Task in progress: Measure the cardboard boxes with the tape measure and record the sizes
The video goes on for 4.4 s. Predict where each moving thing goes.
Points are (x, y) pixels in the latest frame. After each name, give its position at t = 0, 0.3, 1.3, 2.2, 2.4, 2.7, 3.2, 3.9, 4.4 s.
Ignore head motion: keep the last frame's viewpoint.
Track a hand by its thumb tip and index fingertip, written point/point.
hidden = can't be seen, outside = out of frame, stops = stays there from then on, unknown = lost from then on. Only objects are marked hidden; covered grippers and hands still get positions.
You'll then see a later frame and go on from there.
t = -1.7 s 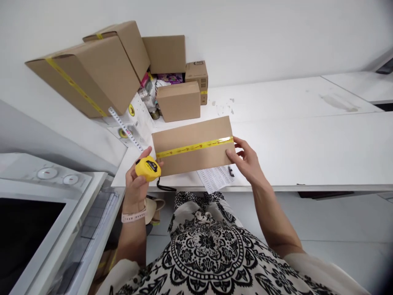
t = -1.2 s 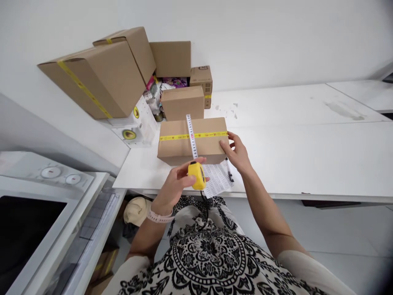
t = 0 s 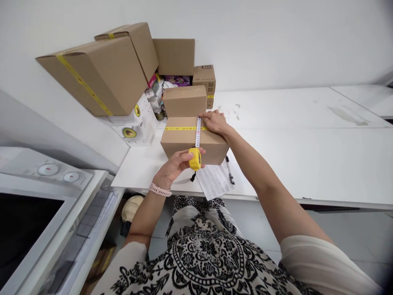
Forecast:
brown cardboard box with yellow tape: (193, 138) (193, 138) (198, 129) stops
yellow tape measure: (195, 158) (195, 158) (208, 193) (170, 164) stops
black and clear pen: (230, 170) (230, 170) (230, 170) (243, 171) (243, 170) (263, 162) (248, 161) (243, 161) (242, 160)
printed paper sheet: (215, 179) (215, 179) (215, 179) (216, 172) (214, 172) (210, 168) stops
left hand: (195, 155)/(202, 153) (195, 155)/(203, 153) (211, 202)/(204, 173) (225, 199)/(225, 180) (220, 196)/(226, 182) (218, 191)/(220, 181) (231, 186)/(228, 174) (229, 183)/(228, 175) (228, 183)/(228, 175)
right hand: (205, 118)/(198, 117) (205, 118)/(198, 117) (232, 175)/(232, 173) (246, 172)/(238, 171) (245, 168)/(241, 171) (248, 161)/(248, 163) (230, 161)/(232, 163) (227, 164)/(231, 168) (227, 164)/(231, 168)

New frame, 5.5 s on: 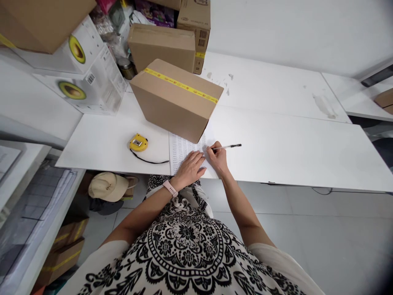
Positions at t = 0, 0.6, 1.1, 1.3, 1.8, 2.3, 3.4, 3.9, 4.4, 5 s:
black and clear pen: (225, 147) (226, 146) (226, 146) (226, 146) (226, 146) (226, 146) (227, 146) (227, 145) (227, 145) (219, 153)
right hand: (208, 147)/(212, 151) (208, 147)/(212, 150) (208, 147)/(212, 150) (208, 147)/(212, 150) (209, 147)/(212, 150) (209, 147)/(212, 151) (209, 147)/(213, 151) (210, 147)/(214, 150) (210, 147)/(214, 150) (220, 143)/(215, 140)

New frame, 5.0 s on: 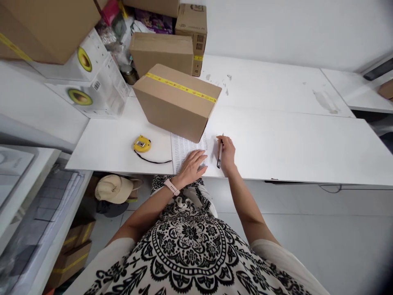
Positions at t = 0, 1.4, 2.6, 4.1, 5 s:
brown cardboard box with yellow tape: (177, 102) (190, 123) (189, 139) stops
yellow tape measure: (142, 144) (125, 117) (127, 121) stops
black and clear pen: (220, 152) hidden (231, 165) stops
left hand: (206, 166)/(207, 158) (116, 111)/(113, 99) (123, 117)/(132, 114) (130, 117)/(144, 117) (132, 121)/(141, 121)
right hand: (222, 142)/(217, 140) (223, 139)/(233, 122) (235, 117)/(234, 132) (223, 121)/(228, 127) (222, 122)/(232, 135)

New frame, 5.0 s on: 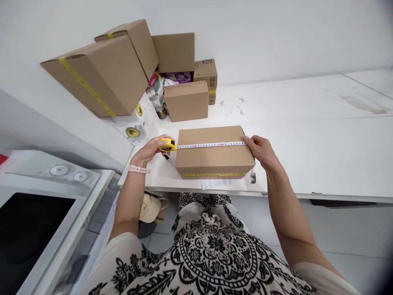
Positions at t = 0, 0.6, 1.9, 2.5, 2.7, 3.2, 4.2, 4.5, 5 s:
yellow tape measure: (167, 145) (213, 204) (230, 188) stops
left hand: (170, 142)/(175, 142) (221, 216)/(231, 190) (239, 184)/(234, 169) stops
right hand: (241, 137)/(252, 148) (226, 120)/(236, 123) (210, 127)/(220, 127) stops

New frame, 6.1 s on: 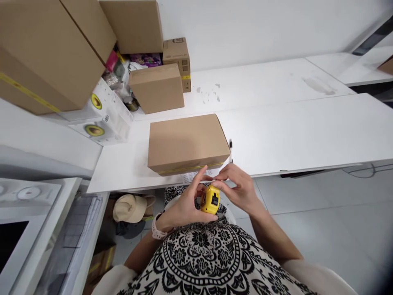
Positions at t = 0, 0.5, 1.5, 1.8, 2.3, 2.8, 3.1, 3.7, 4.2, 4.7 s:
brown cardboard box with yellow tape: (187, 144) (188, 144) (187, 114) (192, 114) stops
yellow tape measure: (211, 200) (174, 192) (173, 143) (180, 151) (183, 152) (180, 150) stops
black and clear pen: (232, 152) (232, 152) (232, 152) (233, 156) (237, 152) (227, 141) (224, 145) (223, 145) stops
left hand: (217, 218)/(205, 166) (180, 203)/(173, 179) (179, 147)/(156, 125) (185, 157)/(170, 134) (183, 156)/(182, 139) (216, 180)/(211, 163) (213, 180)/(211, 162) stops
right hand: (215, 181)/(218, 184) (221, 163)/(223, 151) (212, 132)/(216, 124) (231, 146)/(233, 143) (224, 149)/(222, 147) (211, 146)/(213, 153) (210, 148)/(214, 150) (212, 152)/(216, 154) stops

